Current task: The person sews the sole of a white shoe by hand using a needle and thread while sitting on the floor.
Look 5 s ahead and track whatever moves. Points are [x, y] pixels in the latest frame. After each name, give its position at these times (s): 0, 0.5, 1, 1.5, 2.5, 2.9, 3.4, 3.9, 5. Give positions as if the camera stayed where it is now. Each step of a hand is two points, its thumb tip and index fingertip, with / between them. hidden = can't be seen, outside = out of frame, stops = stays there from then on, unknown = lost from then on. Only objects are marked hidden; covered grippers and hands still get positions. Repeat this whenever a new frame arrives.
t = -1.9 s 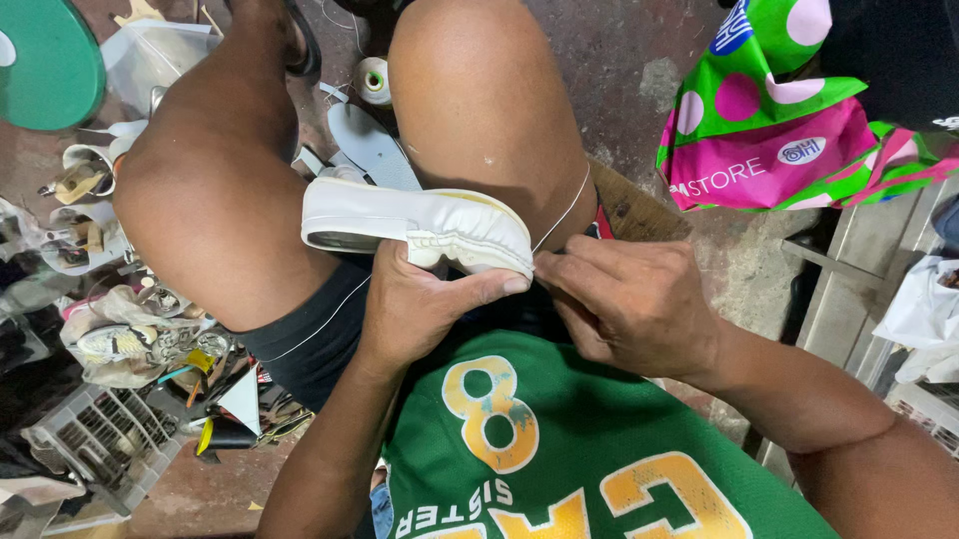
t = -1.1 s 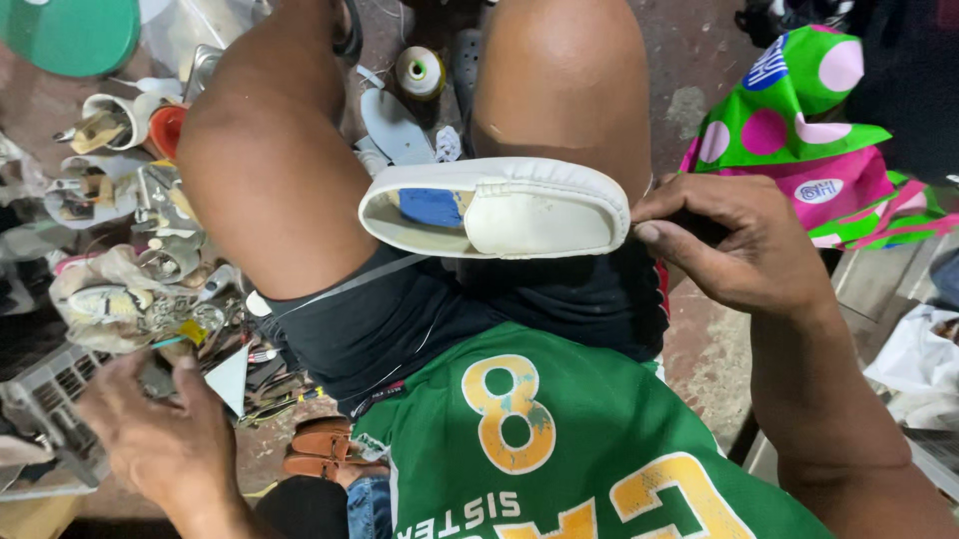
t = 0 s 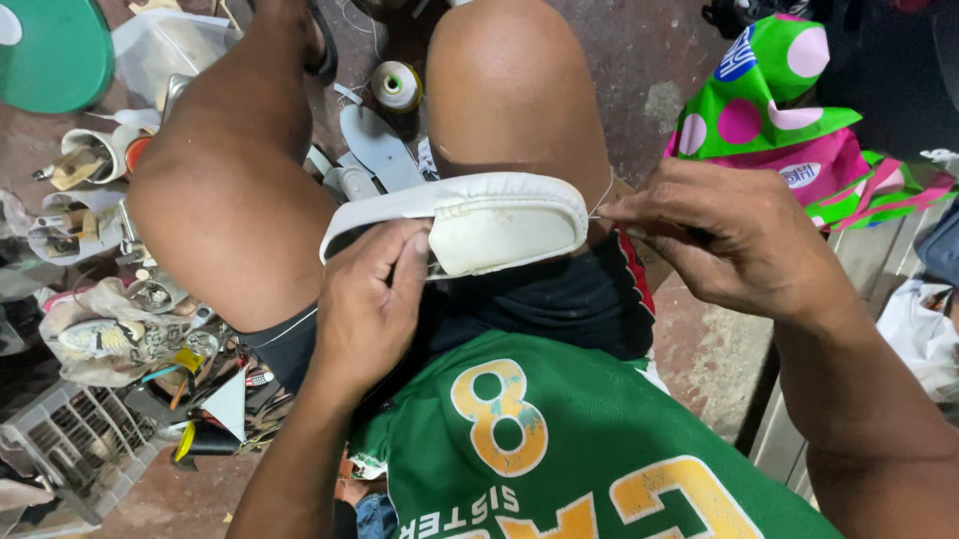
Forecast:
white loafer shoe: [457, 222] [452, 221] [445, 220] [458, 217] [459, 227] [459, 227] [459, 227] [459, 227] [477, 224]
sewing awl needle: [596, 219] [588, 224] hidden hidden [631, 240] [648, 236] [670, 230] hidden [619, 246]
white thread: [604, 195] [601, 199] [607, 194] [612, 189] [609, 216] [390, 310] [611, 260] [662, 210] [438, 293]
left hand: [423, 235]/[434, 224] [458, 257]/[485, 230] [464, 266]/[499, 233] [468, 255]/[492, 234] [546, 302]/[532, 278] [618, 251]/[614, 233] [591, 278]/[649, 180] [635, 305]/[659, 173] [434, 310]/[409, 300]
right hand: [634, 234]/[607, 208] [641, 236]/[608, 225] [612, 255]/[587, 226] [627, 240]/[616, 219] [639, 244]/[710, 238] [627, 335]/[643, 240] [644, 246]/[647, 250] [731, 153]/[733, 150] [563, 290]/[584, 197]

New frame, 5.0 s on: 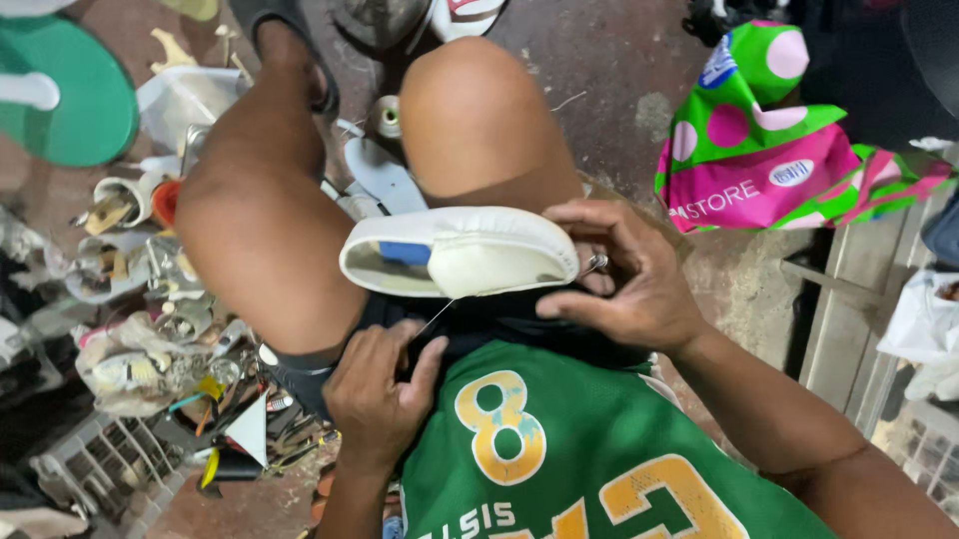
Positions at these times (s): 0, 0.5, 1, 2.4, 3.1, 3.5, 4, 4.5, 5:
white loafer shoe: [457, 252] [436, 258] [443, 244] [448, 253] [447, 267] [433, 288] [403, 284] [386, 274] [408, 244]
sewing awl needle: [598, 262] [583, 234] [588, 222] [690, 204] [585, 217] [517, 226] [516, 253] [515, 273] [514, 289]
white thread: [435, 317] [342, 335] [306, 347] [618, 271] [569, 227] [569, 177] [573, 230] stops
left hand: [436, 336]/[412, 328] [184, 373]/[184, 397] [438, 283]/[429, 281] [423, 268]/[441, 255] [448, 289]/[435, 297] [457, 337]/[471, 271] [397, 314]/[429, 239] [396, 322]/[435, 247] [490, 302]/[489, 273]
right hand: [551, 307]/[561, 220] [535, 264]/[539, 193] [541, 260]/[542, 190] [675, 230]/[653, 253] [531, 288]/[567, 298] [532, 250]/[490, 281] [487, 385]/[430, 354] [490, 370]/[430, 329] [577, 328]/[522, 281]

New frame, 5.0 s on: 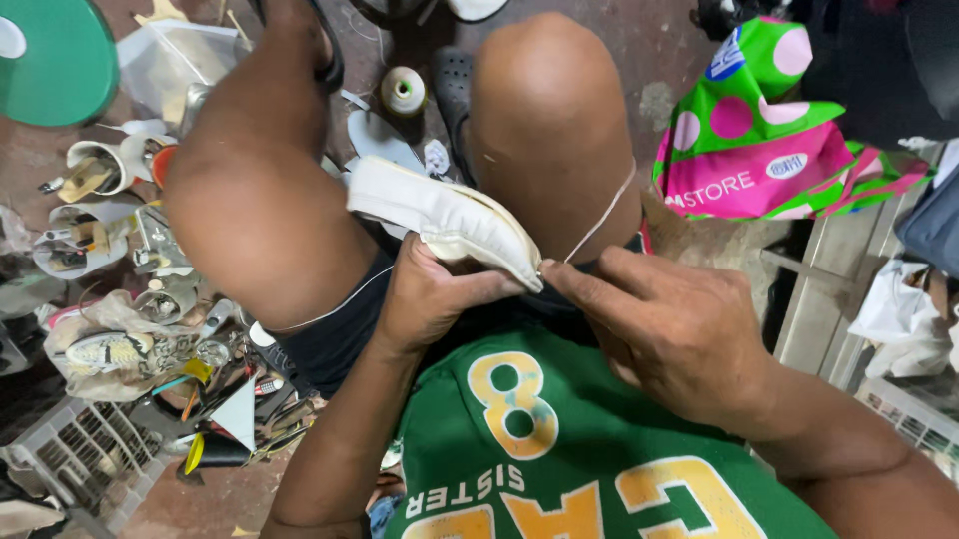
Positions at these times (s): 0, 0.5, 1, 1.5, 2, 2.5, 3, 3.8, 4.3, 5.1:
white loafer shoe: [445, 220] [478, 208] [469, 216] [487, 224] [477, 225] [455, 218] [464, 219] [461, 223] [481, 217] [475, 221]
sewing awl needle: [539, 273] hidden hidden hidden hidden [607, 226] hidden hidden hidden [628, 263]
white thread: [602, 217] [602, 217] [602, 217] [385, 319] [450, 300] [316, 339] [591, 200] [594, 188] [596, 223] [384, 319]
left hand: [511, 285]/[511, 255] [537, 267]/[537, 245] [538, 274]/[535, 251] [252, 373]/[272, 379] [421, 323]/[406, 324] [454, 241]/[464, 218] [468, 260]/[493, 234] [463, 260]/[487, 245] [466, 246]/[482, 231] [622, 276]/[625, 249]
right hand: [600, 315]/[550, 265] [600, 278]/[577, 246] [611, 279]/[583, 247] [640, 244]/[624, 239] [650, 240]/[631, 230] [651, 246]/[623, 221] [633, 256]/[609, 232] [607, 254]/[602, 230] [599, 243]/[678, 225] [623, 285]/[676, 256]

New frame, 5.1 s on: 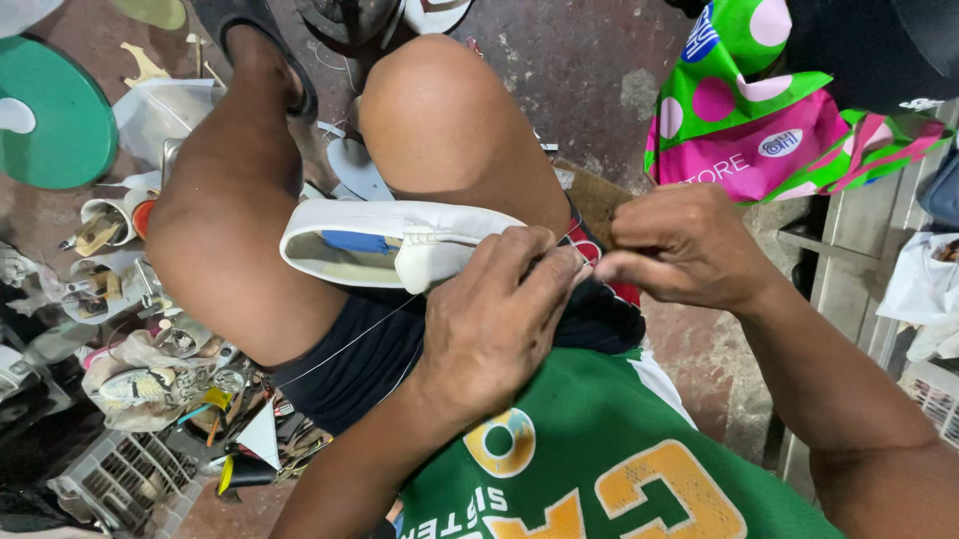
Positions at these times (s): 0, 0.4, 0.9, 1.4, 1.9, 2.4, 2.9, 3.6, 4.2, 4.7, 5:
white loafer shoe: [397, 244] [397, 244] [397, 244] [397, 244] [397, 244] [412, 258] [416, 250] [406, 249] [427, 260] [431, 255] [437, 251]
sewing awl needle: [592, 264] [586, 255] [681, 212] [802, 45] [736, 103] [662, 168] [579, 241] [574, 236] hidden hidden hidden
white thread: [352, 341] [350, 339] [349, 347] [611, 244] [569, 293] [532, 96] [315, 317] [280, 327] [284, 327] [294, 327] [298, 321]
left hand: [573, 282]/[570, 255] [539, 285]/[545, 230] [582, 308]/[603, 198] [599, 327]/[583, 184] [605, 315]/[585, 170] [409, 325]/[368, 291] [161, 345]/[168, 411] [411, 277]/[405, 270] [421, 294]/[385, 298] [435, 283]/[403, 306] [431, 286]/[417, 290]
right hand: [587, 287]/[642, 252] [532, 293]/[556, 256] [621, 255]/[624, 259] [772, 76]/[775, 76] [615, 278]/[595, 246] [528, 344]/[535, 255] [530, 271]/[528, 213] [533, 279]/[533, 218] [595, 345]/[579, 216] [526, 307]/[535, 254] [524, 304]/[541, 258]

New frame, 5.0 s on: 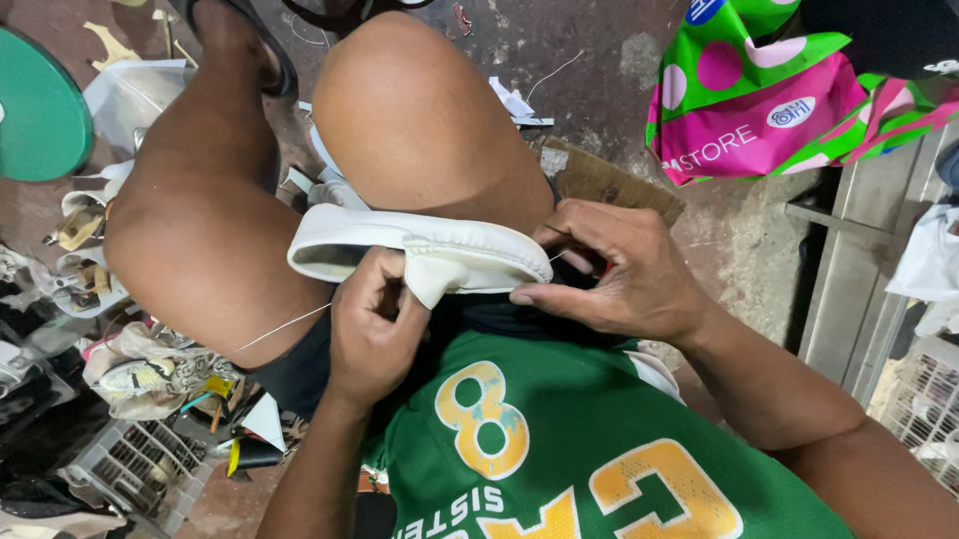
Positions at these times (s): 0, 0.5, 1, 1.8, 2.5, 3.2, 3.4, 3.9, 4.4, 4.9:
white loafer shoe: [421, 255] [417, 252] [417, 259] [387, 295] [380, 288] [378, 254] [379, 252] [365, 255] [389, 255] [395, 240]
sewing awl needle: hidden [651, 184] [601, 203] hidden hidden hidden hidden hidden hidden [566, 232]
white thread: [285, 325] [580, 257] [277, 332] [480, 313] [296, 341] [296, 341] [296, 341] [296, 341] [336, 337] [363, 322]
left hand: [423, 282]/[408, 287] [432, 287]/[441, 256] [451, 300]/[419, 301] [386, 371]/[425, 249] [401, 358]/[420, 257] [478, 301]/[475, 273] [479, 296]/[476, 269] [425, 290]/[427, 273] [191, 429]/[176, 423] [342, 352]/[337, 355]
right hand: [519, 299]/[535, 251] [634, 229]/[623, 246] [583, 237]/[593, 266] [523, 288]/[488, 255] [499, 362]/[437, 335] [564, 322]/[508, 283] [554, 309]/[504, 279] [551, 284]/[520, 258] [577, 243]/[559, 237] [594, 235]/[570, 232]

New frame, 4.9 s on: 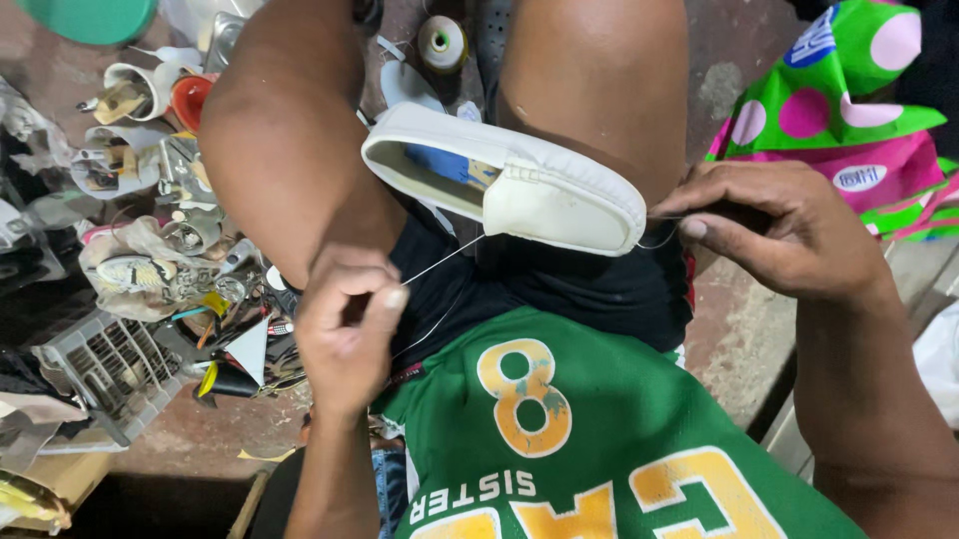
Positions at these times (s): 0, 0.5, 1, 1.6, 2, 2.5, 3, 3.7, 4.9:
white loafer shoe: [505, 180] [491, 197] [498, 201] [497, 195] [503, 207] [507, 203] [520, 199] stops
sewing awl needle: [659, 219] [642, 219] hidden hidden hidden [641, 226] [699, 228] [801, 232] hidden
white thread: [442, 259] [656, 241] hidden hidden hidden [649, 228] [681, 273] [709, 286] [665, 288]
left hand: [404, 286]/[397, 288] [492, 242]/[504, 215] [510, 244]/[530, 221] [513, 242]/[539, 217] [510, 245]/[525, 236] [492, 230]/[502, 215] [659, 301]/[666, 260] [606, 293]/[631, 193] [691, 352]/[701, 179]
right hand: [688, 228]/[663, 219] [690, 238]/[657, 215] [684, 266]/[661, 230] [659, 254]/[655, 228] [647, 255]/[651, 223] [669, 228]/[752, 229] [664, 281]/[735, 279] [744, 283]/[744, 292] [689, 308]/[664, 278]

